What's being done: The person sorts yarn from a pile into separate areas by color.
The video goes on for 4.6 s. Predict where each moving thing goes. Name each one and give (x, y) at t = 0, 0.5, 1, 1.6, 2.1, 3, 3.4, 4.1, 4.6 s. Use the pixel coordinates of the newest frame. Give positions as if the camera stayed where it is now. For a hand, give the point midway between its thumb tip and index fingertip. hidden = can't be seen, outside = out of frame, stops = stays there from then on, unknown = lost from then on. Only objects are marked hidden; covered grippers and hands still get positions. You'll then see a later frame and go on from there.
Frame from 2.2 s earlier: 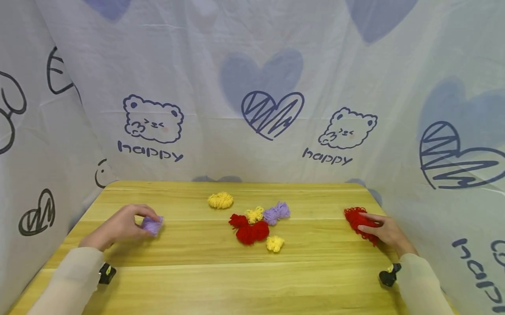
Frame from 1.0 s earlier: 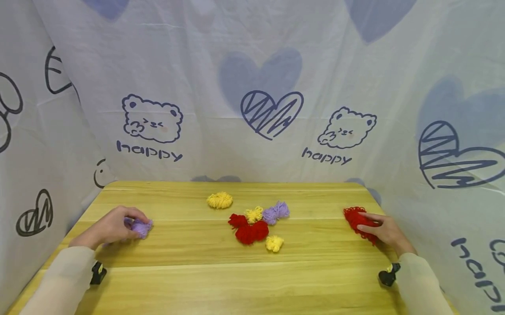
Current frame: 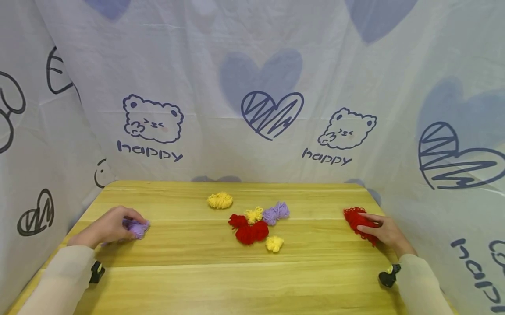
right hand: (352, 217) (352, 216) (349, 208) (323, 202) (297, 212) (269, 223) (258, 224) (251, 229) (249, 229)

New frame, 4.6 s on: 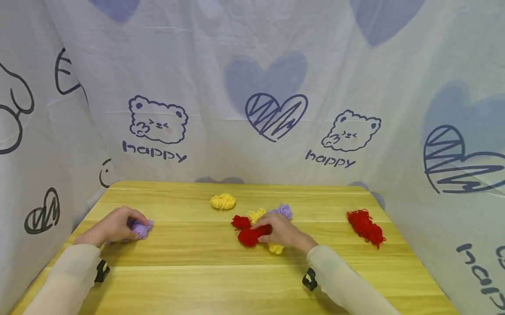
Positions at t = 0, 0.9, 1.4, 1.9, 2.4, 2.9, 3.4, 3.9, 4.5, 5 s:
medium red yarn bundle: (254, 235) (252, 236) (253, 237) (255, 236) (257, 232) (262, 230) (268, 228) (276, 225) (287, 222) (297, 220)
right hand: (252, 231) (252, 232) (253, 232) (254, 231) (257, 228) (261, 225) (266, 222) (274, 221) (284, 218) (293, 216)

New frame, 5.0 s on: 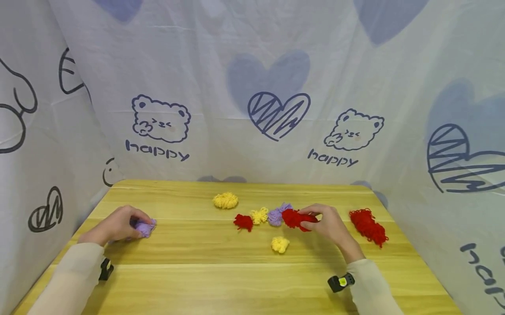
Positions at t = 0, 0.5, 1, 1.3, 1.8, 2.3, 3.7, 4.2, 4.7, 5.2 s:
medium red yarn bundle: (299, 220) (305, 219) (312, 219) (317, 218) (325, 218) (332, 218) (348, 221) (351, 223) stops
right hand: (295, 215) (301, 214) (308, 214) (313, 213) (320, 214) (327, 213) (340, 218) (343, 220) stops

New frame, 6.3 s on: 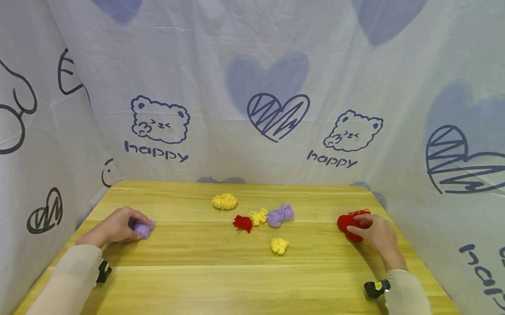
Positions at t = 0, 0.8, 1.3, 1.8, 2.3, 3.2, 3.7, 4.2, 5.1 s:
right hand: (345, 220) (307, 209) (285, 214) (272, 218) (264, 217) (246, 220) (240, 223) (237, 226) (237, 230)

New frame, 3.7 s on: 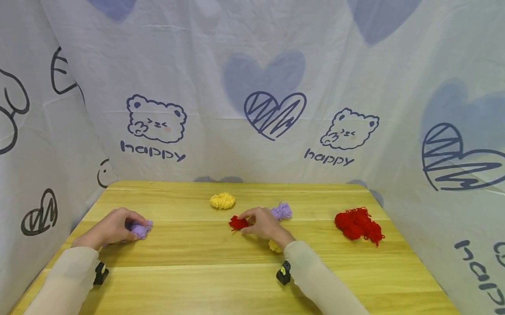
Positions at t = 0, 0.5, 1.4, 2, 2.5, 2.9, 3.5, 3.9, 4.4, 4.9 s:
small red yarn bundle: (239, 223) (236, 227) (238, 230) (241, 229) (251, 226) (260, 221) (274, 218) (285, 218) (296, 219) (304, 219)
right hand: (238, 222) (234, 226) (235, 229) (238, 229) (249, 226) (257, 222) (271, 217) (281, 217) (290, 217) (298, 218)

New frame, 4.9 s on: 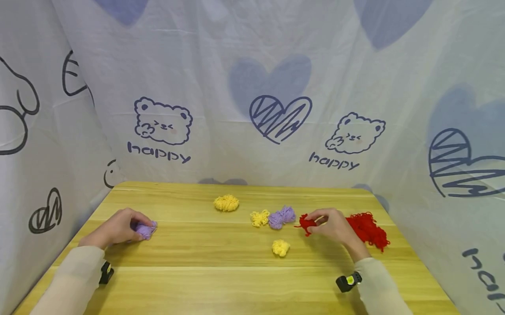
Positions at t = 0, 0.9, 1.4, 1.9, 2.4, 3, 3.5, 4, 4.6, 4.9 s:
small red yarn bundle: (308, 223) (321, 226) (328, 228) (332, 229) stops
left hand: (152, 230) (153, 230) (153, 230) (153, 230) (153, 230) (153, 230) (153, 229) (155, 226) (192, 228) (211, 230)
right hand: (302, 221) (316, 224) (321, 225) (325, 226) (326, 227) stops

